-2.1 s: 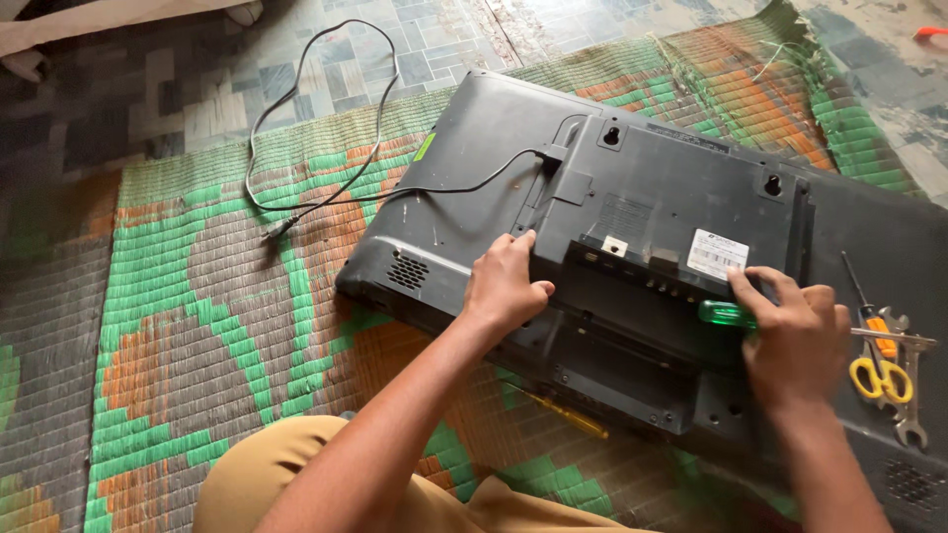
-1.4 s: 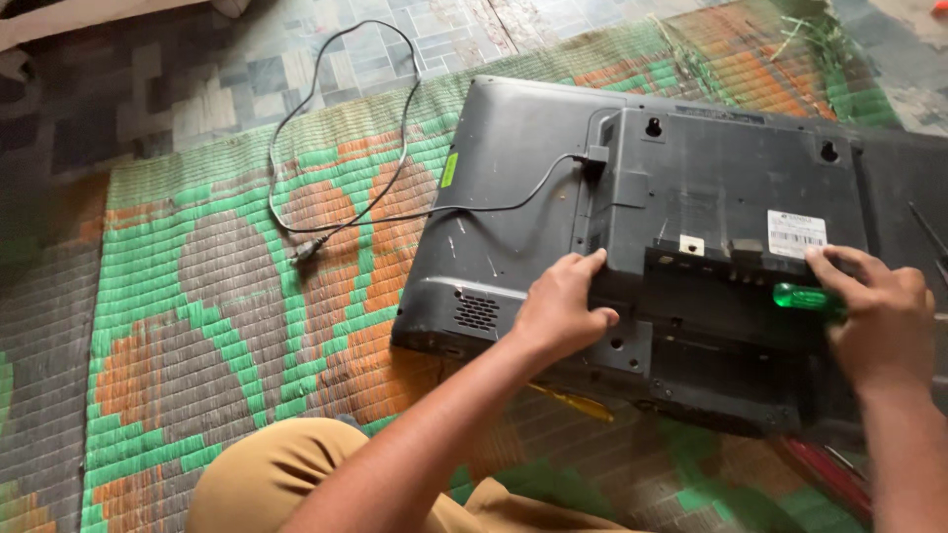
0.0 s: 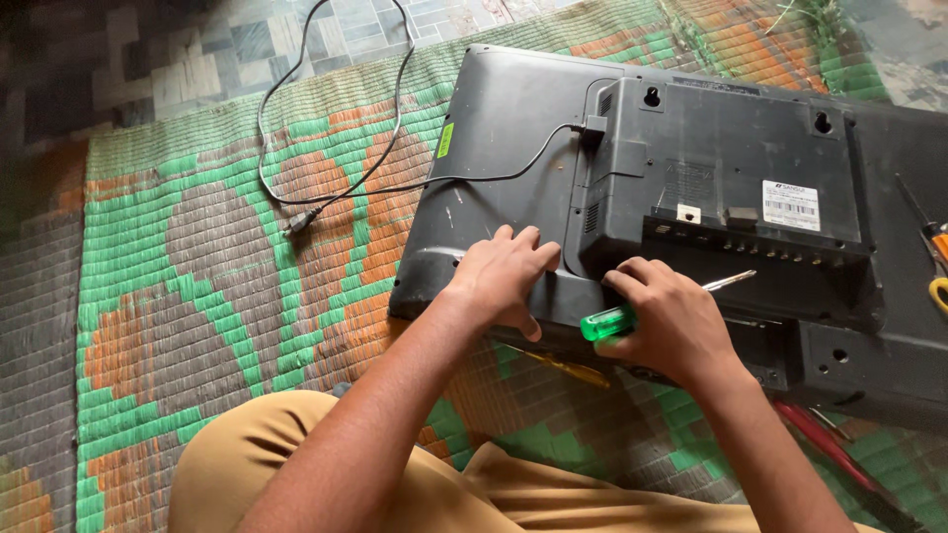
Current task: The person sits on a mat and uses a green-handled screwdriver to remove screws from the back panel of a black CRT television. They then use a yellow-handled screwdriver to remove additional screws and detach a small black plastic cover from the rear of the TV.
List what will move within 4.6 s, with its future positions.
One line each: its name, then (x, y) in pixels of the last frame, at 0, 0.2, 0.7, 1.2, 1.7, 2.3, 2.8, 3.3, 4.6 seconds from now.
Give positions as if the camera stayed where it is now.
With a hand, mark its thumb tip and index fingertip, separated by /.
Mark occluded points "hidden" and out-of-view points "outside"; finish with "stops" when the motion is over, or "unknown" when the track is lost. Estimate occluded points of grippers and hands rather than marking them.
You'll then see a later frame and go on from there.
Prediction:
green-handled screwdriver: (659, 303) (650, 296) (643, 290) (652, 300) (751, 257) (706, 250) (676, 233) (636, 198) (636, 187)
left hand: (529, 338)/(549, 266) (527, 338)/(546, 266) (522, 338)/(542, 266) (523, 329)/(545, 271) (480, 303)/(486, 254) (486, 328)/(505, 249) (486, 329)/(506, 250) (481, 328)/(509, 253) (485, 321)/(532, 262)
right hand: (607, 342)/(610, 280) (602, 338)/(607, 277) (587, 341)/(608, 279) (599, 340)/(608, 281) (734, 213)/(708, 230) (658, 236)/(663, 241) (634, 220)/(645, 245) (605, 176)/(623, 224) (612, 153)/(623, 194)

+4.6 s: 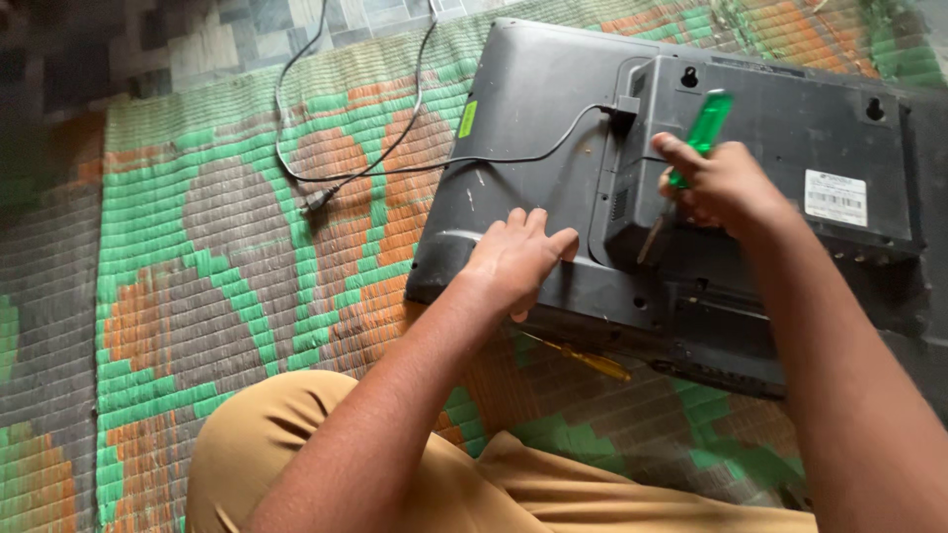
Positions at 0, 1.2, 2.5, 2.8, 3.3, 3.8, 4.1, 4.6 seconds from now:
green-handled screwdriver: (684, 175) (766, 266) (766, 255) stops
yellow-handled screwdriver: (579, 355) (579, 355) (585, 368) (738, 324) (756, 308) (742, 315) stops
left hand: (514, 310)/(566, 250) (518, 312)/(566, 248) (518, 318)/(569, 252) (518, 316)/(567, 251) (519, 316)/(569, 251) (520, 317)/(574, 249) (620, 333)/(631, 265) (625, 325)/(627, 259)
right hand: (659, 137)/(667, 182) (757, 281)/(782, 259) (609, 400)/(601, 364) (769, 343)/(756, 311) (782, 312)/(769, 292) (779, 314)/(751, 314) (781, 308)/(753, 310) (783, 304)/(756, 308)

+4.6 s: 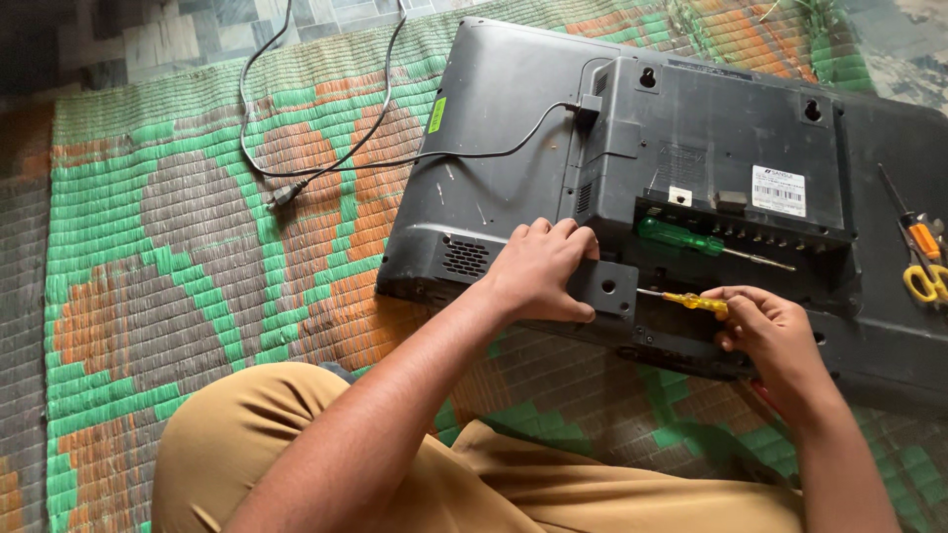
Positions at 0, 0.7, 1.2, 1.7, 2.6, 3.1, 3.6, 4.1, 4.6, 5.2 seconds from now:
yellow-handled screwdriver: (698, 302) (698, 297) (692, 289) (685, 282) (680, 278) (681, 284) (674, 285) (643, 290) (644, 304) (641, 303)
black plastic speaker cover: (538, 272) (536, 272) (550, 246) (516, 159) (480, 179) (446, 126) (447, 118) stops
left hand: (585, 316)/(587, 254) (578, 314)/(606, 259) (598, 285)/(622, 222) (531, 135)/(528, 84) (424, 114)/(483, 111) (412, 92)/(388, 73) (421, 84)/(383, 63) (430, 88)/(385, 61) (436, 90)/(393, 60) (437, 92)/(392, 60)
right hand: (729, 296)/(706, 300) (731, 292)/(704, 293) (726, 290)/(702, 286) (720, 291)/(700, 277) (713, 287)/(694, 272) (698, 305)/(701, 274) (691, 305)/(696, 278) (596, 286)/(602, 273) (582, 274)/(588, 266) (599, 280)/(587, 267)

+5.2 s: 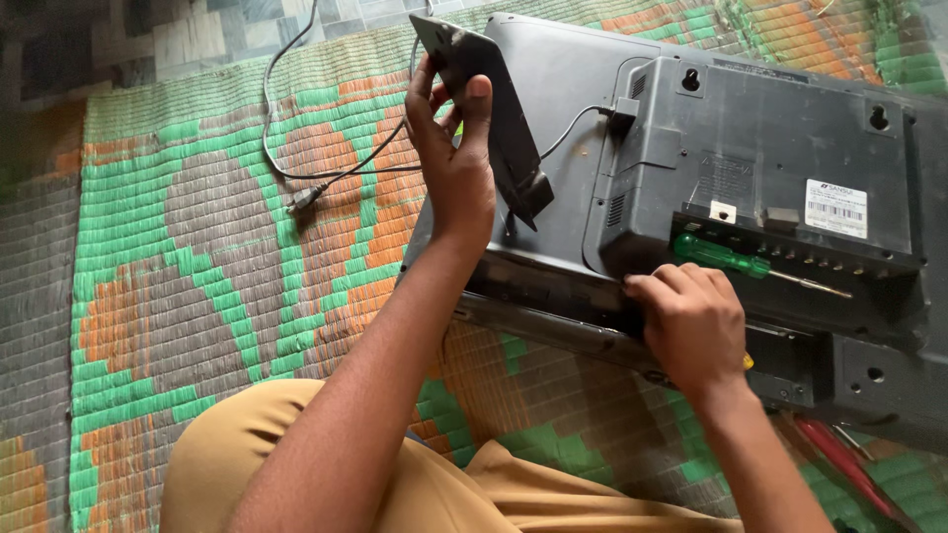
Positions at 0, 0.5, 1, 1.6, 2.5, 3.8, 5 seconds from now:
yellow-handled screwdriver: (704, 329) (690, 307) (699, 320) stops
black plastic speaker cover: (493, 118) (497, 123) (494, 121) (495, 124) (483, 124) (507, 121) (586, 273)
left hand: (481, 94)/(432, 59) (485, 96)/(439, 62) (488, 95)/(439, 62) (488, 97)/(437, 65) (465, 91)/(421, 71) (501, 91)/(445, 58) (645, 323)/(672, 252)
right hand: (647, 297)/(634, 282) (649, 297)/(652, 285) (596, 293)/(617, 268) (617, 291)/(620, 216) (528, 264)/(570, 206) (696, 281)/(666, 258) (708, 296)/(708, 274)

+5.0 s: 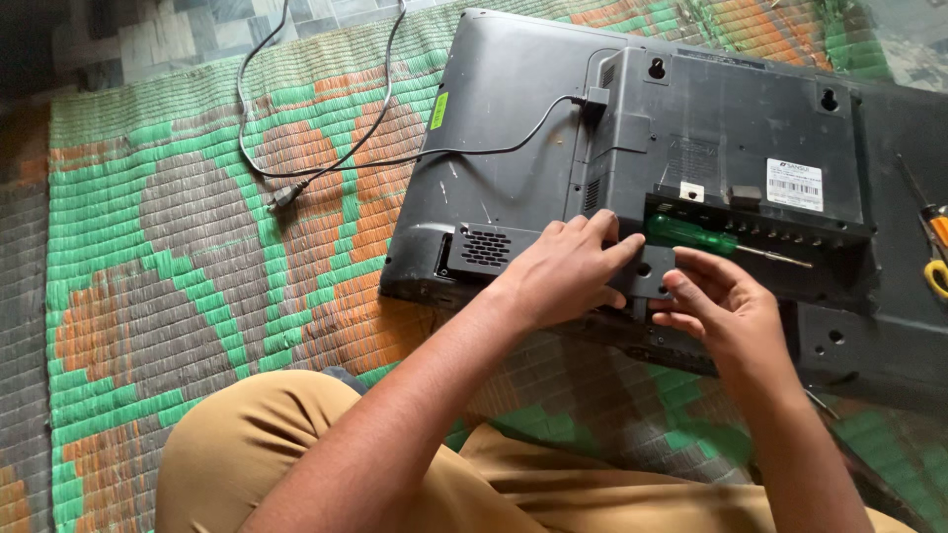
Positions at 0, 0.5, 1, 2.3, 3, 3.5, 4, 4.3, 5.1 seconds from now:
black plastic speaker cover: (560, 261) (556, 276) (551, 282) (540, 281) (544, 282) (546, 278) (531, 279) stops
left hand: (617, 306)/(639, 237) (559, 294)/(585, 254) (455, 257)/(462, 241) (466, 267)/(460, 237) (468, 267)/(464, 246) (467, 243)/(472, 237) (555, 312)/(561, 276) (547, 318)/(560, 280) (545, 316)/(563, 280)
right hand: (674, 277)/(674, 257) (661, 303)/(663, 284) (654, 305)/(658, 287) (622, 298)/(665, 317) (621, 302)/(669, 319) (619, 302)/(634, 280) (595, 334)/(594, 283) (597, 332)/(595, 285) (605, 331)/(597, 289)

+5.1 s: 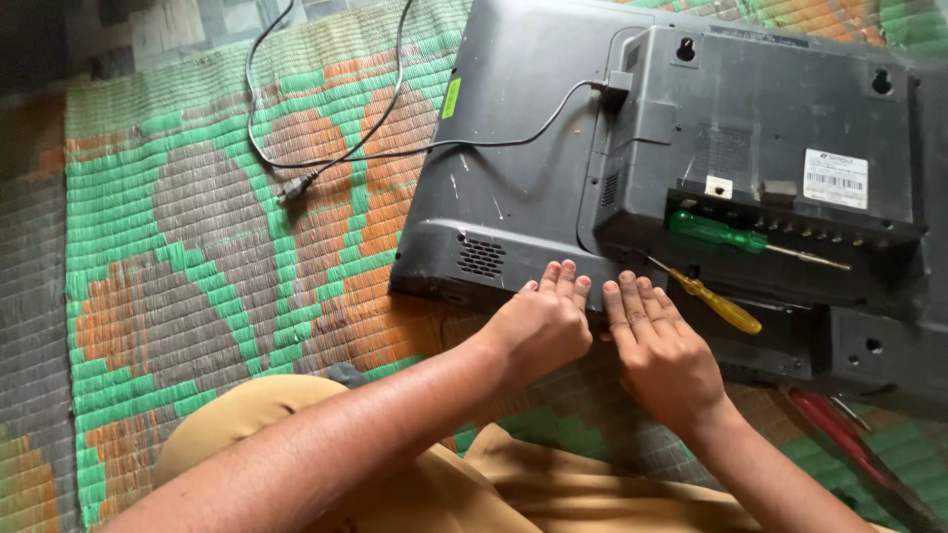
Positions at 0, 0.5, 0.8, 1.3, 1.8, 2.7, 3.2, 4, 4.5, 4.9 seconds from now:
left hand: (561, 311)/(579, 272) (561, 313)/(578, 271) (564, 309)/(579, 271) (549, 318)/(572, 245) (552, 315)/(575, 246) (571, 318)/(591, 290) (582, 311)/(593, 267) (574, 327)/(584, 254) (575, 324)/(593, 252) (575, 321)/(596, 248)
right hand: (625, 327)/(617, 281) (635, 333)/(616, 281) (616, 325)/(614, 282) (635, 336)/(655, 272) (662, 326)/(668, 279) (640, 328)/(667, 275) (646, 331)/(658, 257) stops

